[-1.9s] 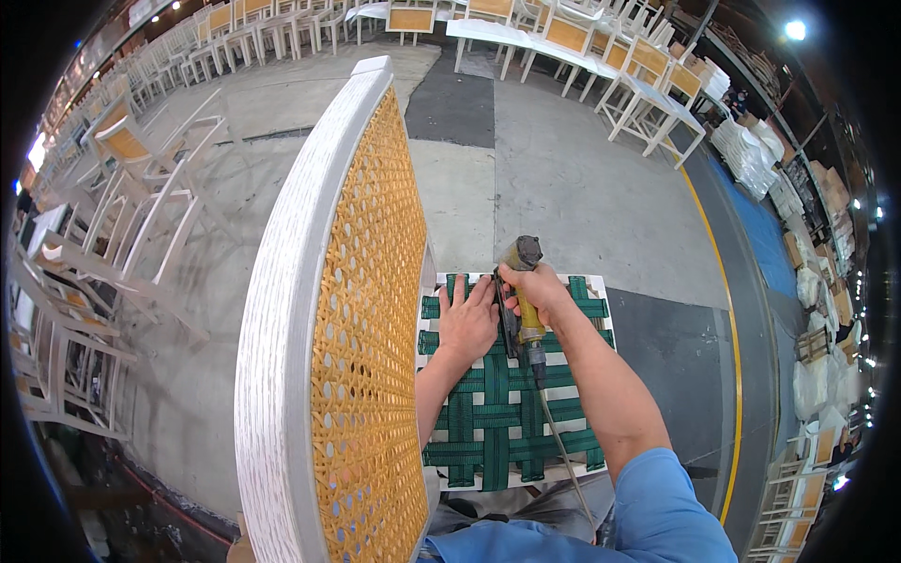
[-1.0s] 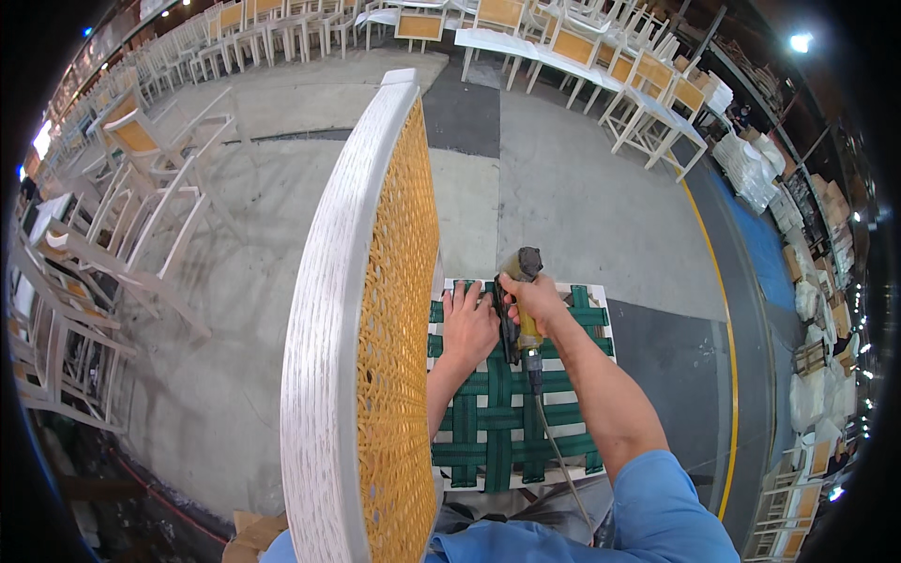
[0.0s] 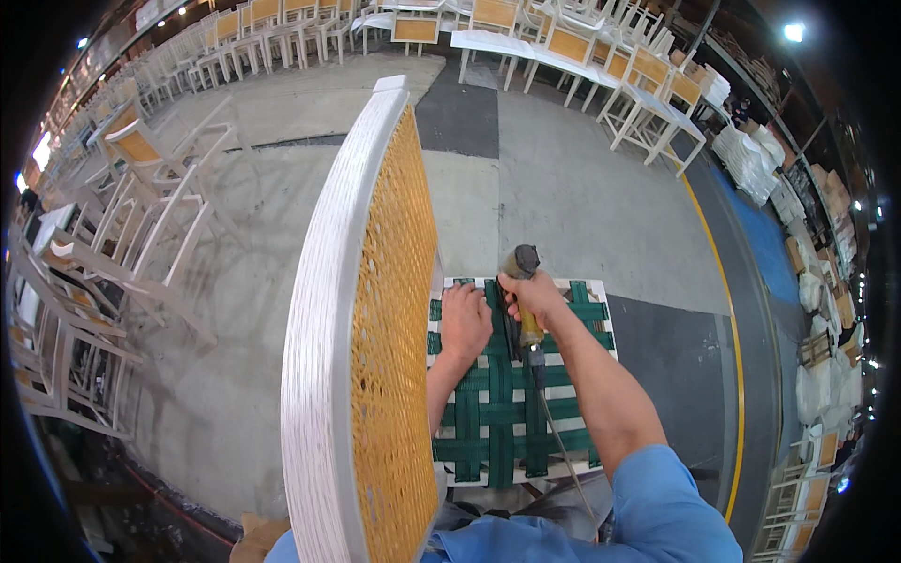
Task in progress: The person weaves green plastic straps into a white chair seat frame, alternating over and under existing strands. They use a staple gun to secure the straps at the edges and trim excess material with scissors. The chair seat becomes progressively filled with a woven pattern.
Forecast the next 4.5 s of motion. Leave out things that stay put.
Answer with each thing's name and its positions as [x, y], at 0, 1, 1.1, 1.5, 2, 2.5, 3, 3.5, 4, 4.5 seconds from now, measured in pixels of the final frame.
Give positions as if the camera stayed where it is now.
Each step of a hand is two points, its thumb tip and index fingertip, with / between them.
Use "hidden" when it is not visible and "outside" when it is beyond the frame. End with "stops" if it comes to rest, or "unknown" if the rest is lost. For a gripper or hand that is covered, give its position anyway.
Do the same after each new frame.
yellow pneumatic staple gun: [525, 297] [635, 533] [646, 538] [642, 522] stops
long green webbing strap: [501, 422] [532, 490] [532, 490] [516, 510] [515, 501] [507, 471] [507, 463] [512, 466] [499, 472] [510, 477]
left hand: [482, 303]/[481, 293] [431, 398]/[448, 396] [429, 396]/[441, 391] [475, 481]/[470, 481] [499, 505]/[490, 509] [499, 479]/[505, 483] [495, 456]/[510, 462] [501, 459]/[516, 466] [470, 457]/[484, 460] [467, 434]/[487, 435]
right hand: [498, 275]/[505, 286] [646, 508]/[637, 509] [654, 514]/[646, 521] [612, 486]/[612, 474] [491, 476]/[480, 478] [479, 468]/[487, 463] [499, 475]/[487, 482] [509, 430]/[488, 434] [502, 422]/[483, 424] [510, 415]/[491, 418]

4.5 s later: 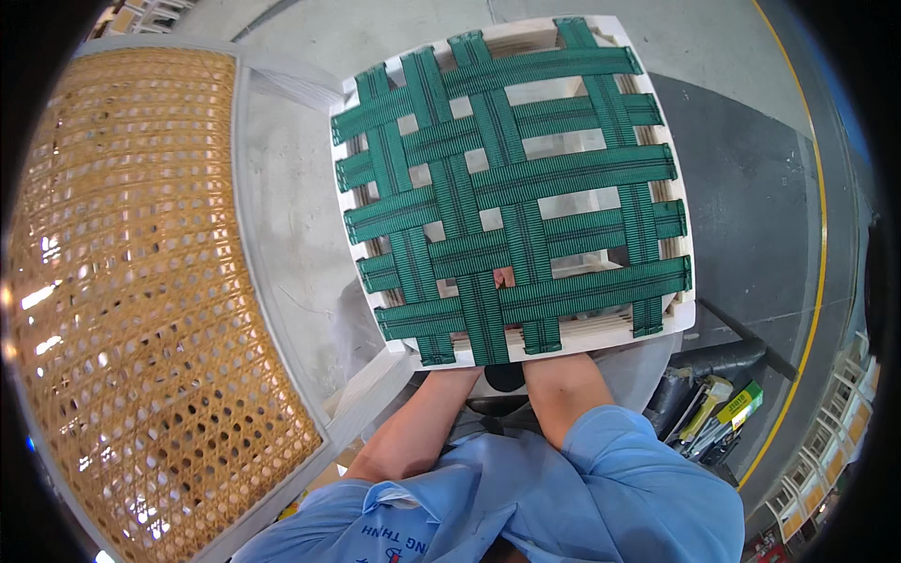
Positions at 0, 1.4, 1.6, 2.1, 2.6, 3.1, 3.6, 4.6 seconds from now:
yellow pneumatic staple gun: [705, 405] [701, 398] [711, 401] [685, 434] [560, 398] [547, 390] [559, 398] [562, 388]
long green webbing strap: [498, 366] [530, 344] [517, 360] [500, 341] [505, 334] [498, 336] [504, 335] [454, 402]
left hand: [459, 285]/[488, 282] [492, 267]/[496, 273] [468, 265]/[488, 265] [496, 264]/[505, 267] [492, 258]/[510, 262] [466, 265]/[511, 258] [485, 261]/[522, 267] [471, 298]/[484, 310]
right hand: [534, 240]/[510, 245] [695, 403]/[711, 399] [702, 402]/[717, 397] [648, 454]/[658, 420] [510, 408]/[528, 397] [496, 405]/[520, 373] [509, 411]/[530, 398] [517, 409]/[529, 394]

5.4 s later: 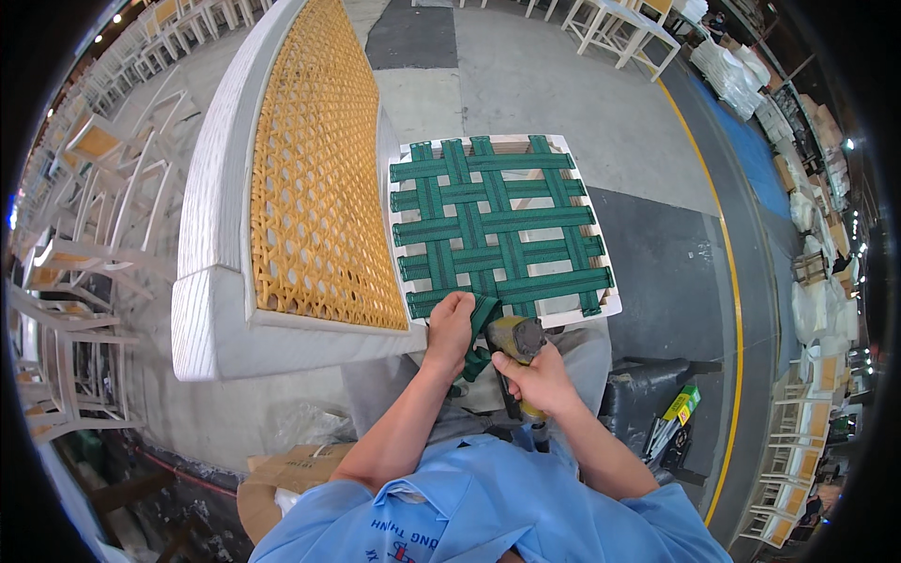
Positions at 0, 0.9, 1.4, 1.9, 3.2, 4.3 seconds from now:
yellow pneumatic staple gun: [520, 360] [660, 413] stops
red and white handled scissors: [634, 474] [634, 474] [643, 478] [637, 498] [547, 341] [641, 403]
long green webbing strap: [481, 318] [464, 336] [456, 341] [471, 347] [469, 337] [457, 336]
left hand: [469, 293]/[478, 303] [461, 339]/[455, 319] [458, 344]/[451, 325] [472, 342]/[474, 343] [466, 316]/[477, 310] [458, 313]/[446, 314]
right hand: [493, 359]/[500, 349] [654, 393]/[646, 398] [637, 470]/[643, 474] [633, 492]/[649, 487] [533, 348]/[524, 326] [606, 385]/[632, 373]

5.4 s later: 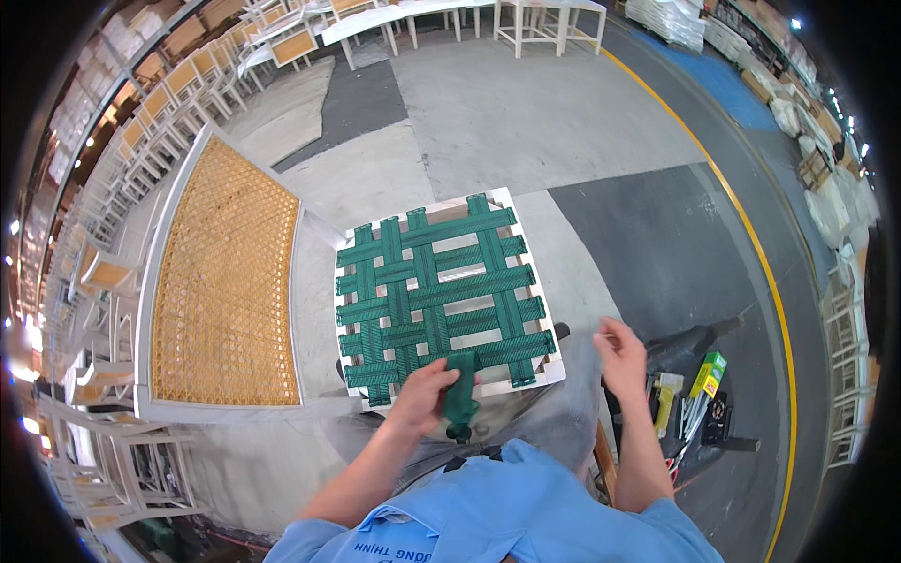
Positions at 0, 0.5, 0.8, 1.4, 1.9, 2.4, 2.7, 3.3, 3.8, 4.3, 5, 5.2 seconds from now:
long green webbing strap: [459, 388] [496, 357] [489, 359] [483, 344] [483, 335] [492, 349] [484, 354] [484, 341] stops
left hand: [454, 369]/[467, 362] [477, 319]/[493, 317] [484, 341]/[497, 340] [457, 288]/[462, 277] [439, 259]/[444, 261] [468, 279]/[469, 276] [508, 379]/[516, 374] [448, 223]/[449, 228] [447, 224]/[449, 233] [444, 232]/[440, 226] [461, 235]/[445, 212] [464, 230]/[450, 207]
right hand: [595, 340]/[602, 321] [504, 292]/[503, 294] [465, 308]/[478, 316] [467, 269]/[468, 274] [465, 255]/[466, 257] [461, 229]/[465, 230] [460, 232]/[457, 226] [462, 231]/[461, 232] [459, 227]/[456, 219] [451, 228]/[451, 225] [450, 207]/[454, 206] [456, 201]/[460, 200]

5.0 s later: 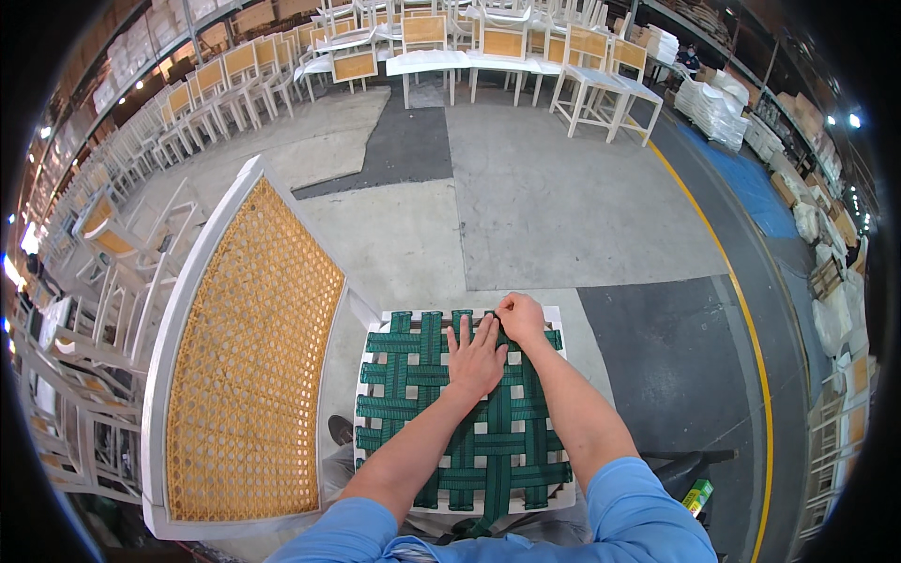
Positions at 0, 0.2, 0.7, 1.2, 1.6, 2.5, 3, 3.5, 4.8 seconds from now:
yellow pneumatic staple gun: [661, 520] [661, 520] [661, 520] [661, 520] [678, 482] [511, 312] [504, 315] [496, 316] [667, 498]
long green webbing strap: [498, 457] [502, 457] [489, 484] [492, 464] [499, 469] [507, 464] [508, 466] [508, 463] [481, 479]
left hand: [505, 346]/[494, 316] [509, 341]/[500, 312] [504, 343]/[497, 315] [504, 332]/[498, 305] [504, 333]/[498, 307] [502, 332]/[500, 307] [495, 331]/[493, 310] [489, 329]/[488, 318] [446, 464]/[462, 472]
right hand: [497, 308]/[501, 307] [505, 304]/[509, 303] [692, 482]/[687, 481] [644, 521]/[657, 516] [659, 485]/[670, 467] [503, 292]/[511, 308] [496, 297]/[506, 307] [490, 300]/[498, 310] [665, 476]/[659, 479]

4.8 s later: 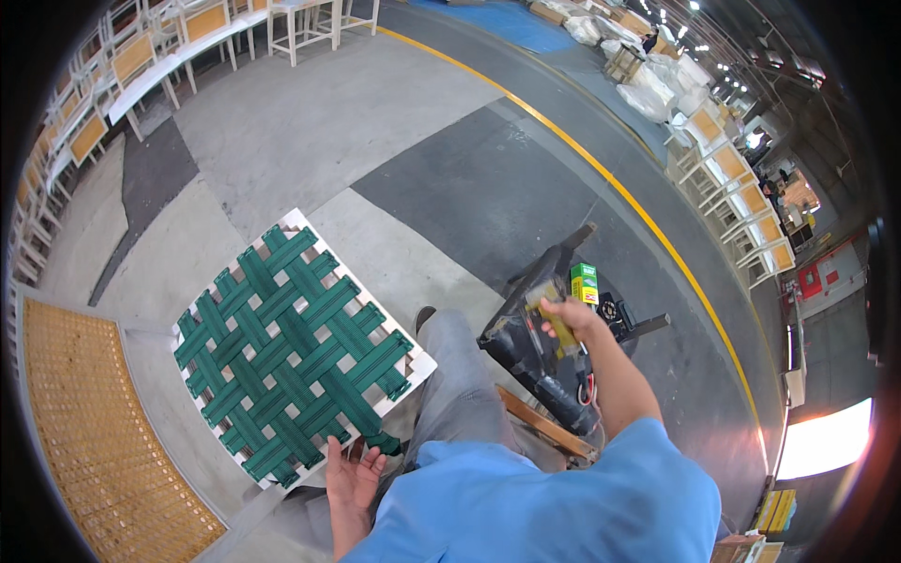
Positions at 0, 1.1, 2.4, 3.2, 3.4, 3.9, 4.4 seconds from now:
yellow pneumatic staple gun: [555, 318] [567, 349] stops
long green webbing strap: [369, 425] [393, 455] [395, 432] [390, 444] [393, 453] [388, 440] [380, 417]
left hand: [328, 438]/[350, 432] [377, 438]/[383, 429] [407, 459]/[399, 450] [382, 413]/[351, 372] [384, 410]/[354, 369] [383, 410]/[355, 376] [362, 417]/[381, 413]
right hand: [536, 300]/[536, 306] [391, 414]/[382, 413] [379, 432]/[398, 427] [393, 405]/[394, 428] [385, 391]/[376, 422] [355, 365]/[347, 375] [358, 363]/[348, 373]

